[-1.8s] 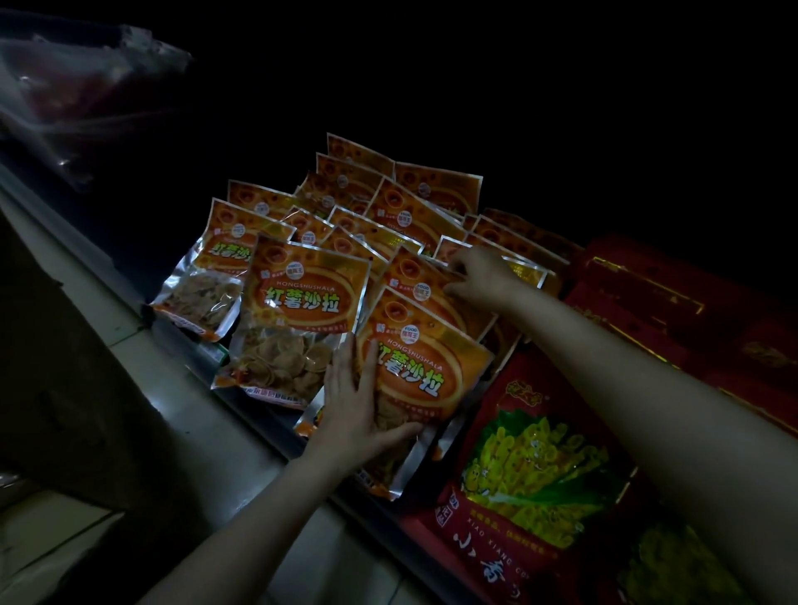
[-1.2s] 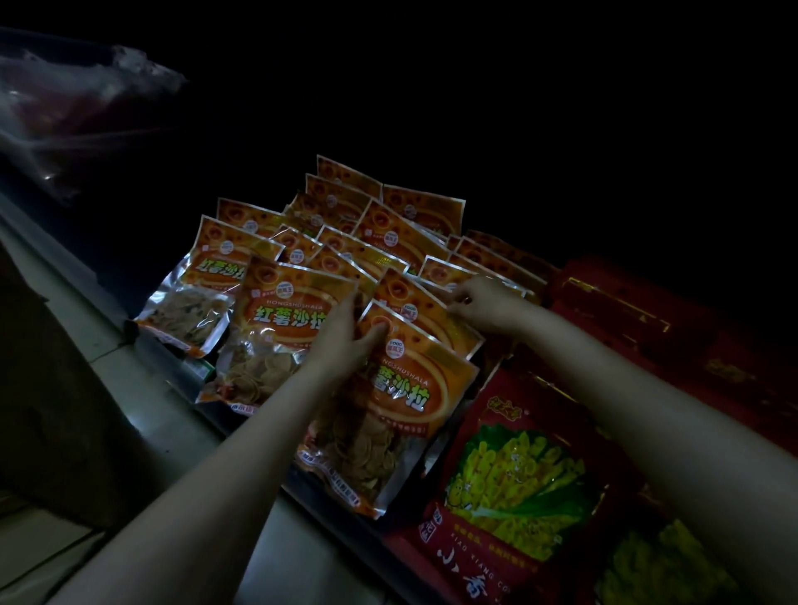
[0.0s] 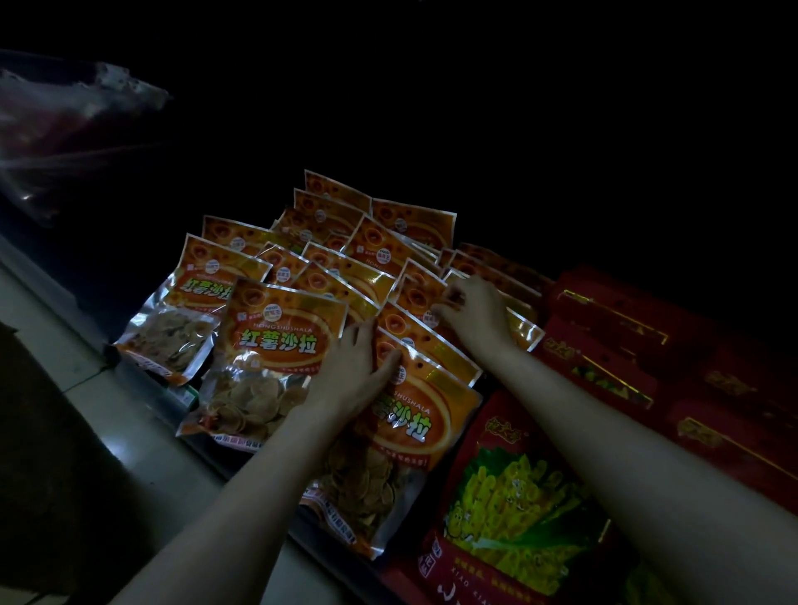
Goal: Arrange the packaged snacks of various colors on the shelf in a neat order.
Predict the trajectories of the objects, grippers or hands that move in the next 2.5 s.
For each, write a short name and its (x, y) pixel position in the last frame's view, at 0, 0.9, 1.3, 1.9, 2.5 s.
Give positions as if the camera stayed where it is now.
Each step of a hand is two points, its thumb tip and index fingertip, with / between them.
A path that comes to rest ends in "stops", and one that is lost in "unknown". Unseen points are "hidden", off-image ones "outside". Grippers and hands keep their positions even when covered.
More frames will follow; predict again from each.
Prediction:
orange snack packet: (443, 312) (453, 324) (451, 338) (460, 339) (462, 341)
left hand: (399, 346)/(374, 309) (416, 293)/(409, 295) (403, 295)/(398, 290) (421, 298)/(408, 284) (413, 295)/(404, 298)
right hand: (428, 306)/(437, 306) (486, 281)/(493, 272) (495, 284)/(492, 284) (504, 295)/(503, 284) (499, 285)/(506, 271)

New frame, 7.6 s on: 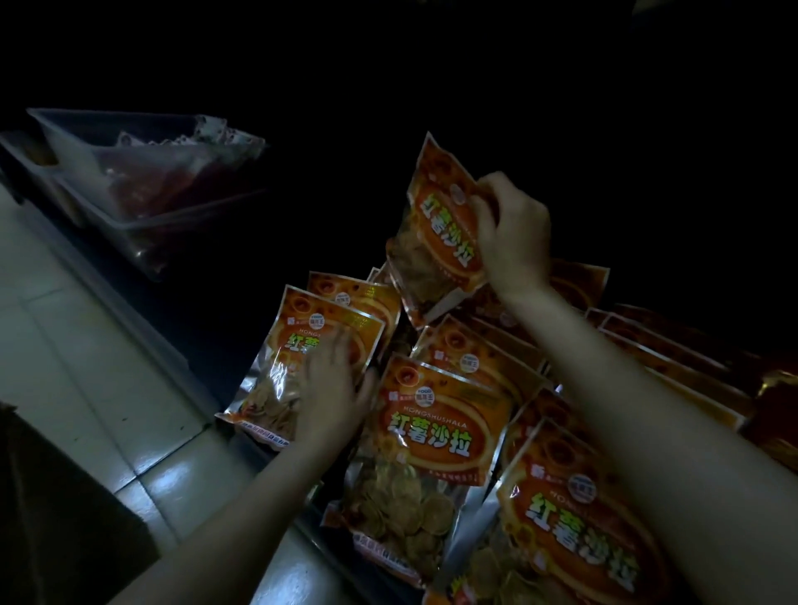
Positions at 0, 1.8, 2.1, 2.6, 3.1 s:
orange snack packet: (439, 231) (359, 338) (350, 356) (356, 370) (347, 364)
left hand: (374, 368)/(346, 325) (369, 378)/(310, 333) (355, 394)/(302, 338) (375, 323)/(334, 288) (382, 300)/(388, 259)
right hand: (477, 189)/(475, 190) (422, 293)/(426, 289) (412, 283)/(418, 277) (417, 307)/(421, 292) (421, 301)/(421, 299)

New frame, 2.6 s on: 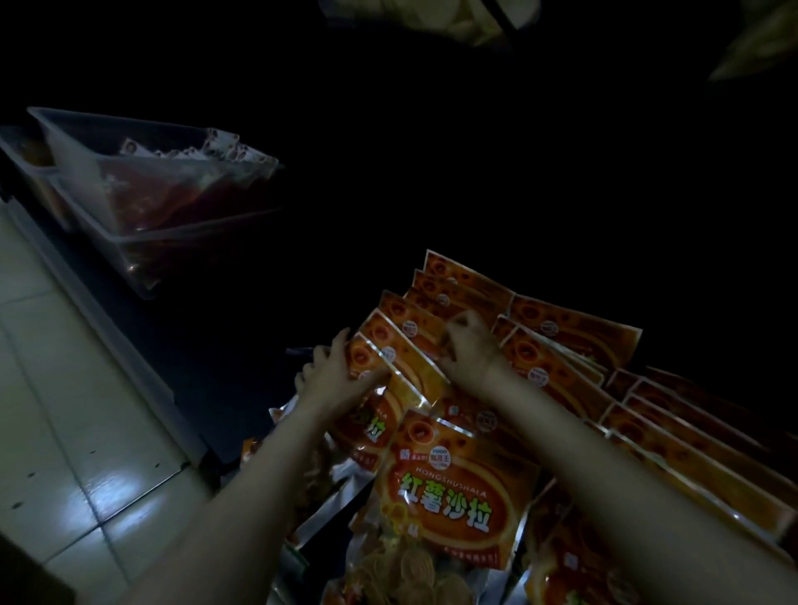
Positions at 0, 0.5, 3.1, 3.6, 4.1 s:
orange snack packet: (362, 418) (353, 412) (355, 416) (309, 406) (336, 434)
orange snack packet: (549, 380) (549, 380) (528, 373) (490, 318) (598, 284)
left hand: (387, 368)/(343, 324) (395, 341)/(404, 297) (380, 343)/(367, 305) unknown
right hand: (433, 353)/(437, 335) (436, 345)/(436, 342) (499, 323)/(487, 315) (530, 269)/(523, 266) (676, 201)/(661, 196)

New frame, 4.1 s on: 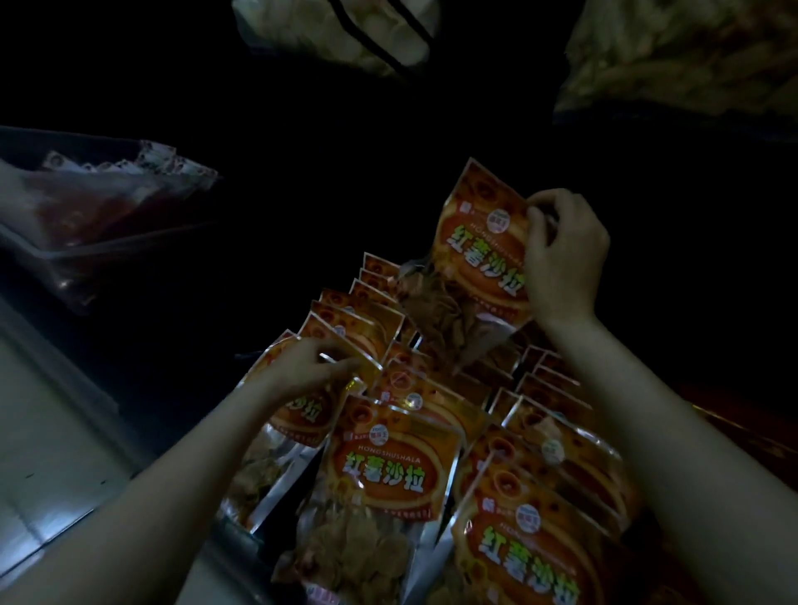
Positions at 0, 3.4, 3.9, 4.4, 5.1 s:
orange snack packet: (287, 424) (266, 414) stops

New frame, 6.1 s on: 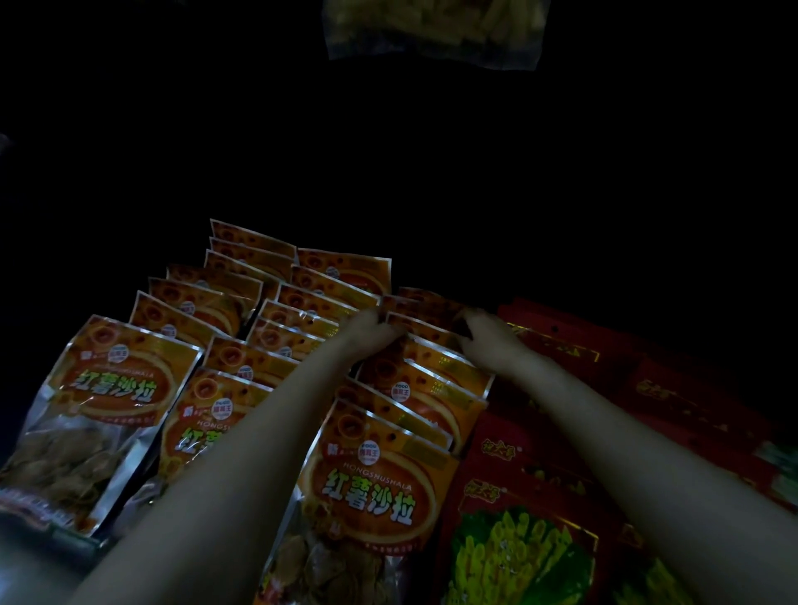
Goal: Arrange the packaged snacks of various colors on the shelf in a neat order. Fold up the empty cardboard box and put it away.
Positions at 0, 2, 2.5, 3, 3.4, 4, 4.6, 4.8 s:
orange snack packet: (97, 414) (136, 401) (100, 379) (44, 344) (44, 344) hidden hidden hidden
left hand: (406, 324)/(394, 317) (135, 358)/(103, 345) unknown
right hand: (457, 334)/(451, 321) (198, 312)/(177, 311) (246, 278)/(245, 268) (224, 301)/(239, 281) unknown

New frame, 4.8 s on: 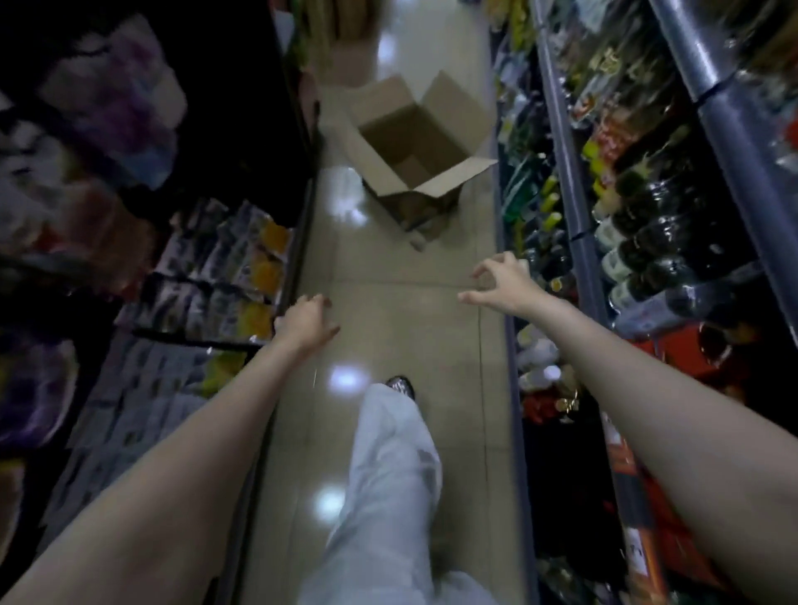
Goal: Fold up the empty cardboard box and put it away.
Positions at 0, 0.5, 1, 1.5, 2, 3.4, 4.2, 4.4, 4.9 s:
open cardboard box with blue stripe: (415, 156) (415, 156) (421, 168) (421, 157) (426, 172) (385, 485) outside outside hidden
left hand: (336, 325)/(324, 303) (370, 181)/(361, 162) (383, 183)/(369, 170) (390, 164)/(380, 144) (354, 190)/(351, 178) (363, 591)/outside unknown
right hand: (457, 292)/(473, 278) (431, 184)/(446, 175) (422, 195)/(415, 176) (418, 154)/(415, 142) (373, 197)/(381, 170) (328, 521)/(312, 528) unknown

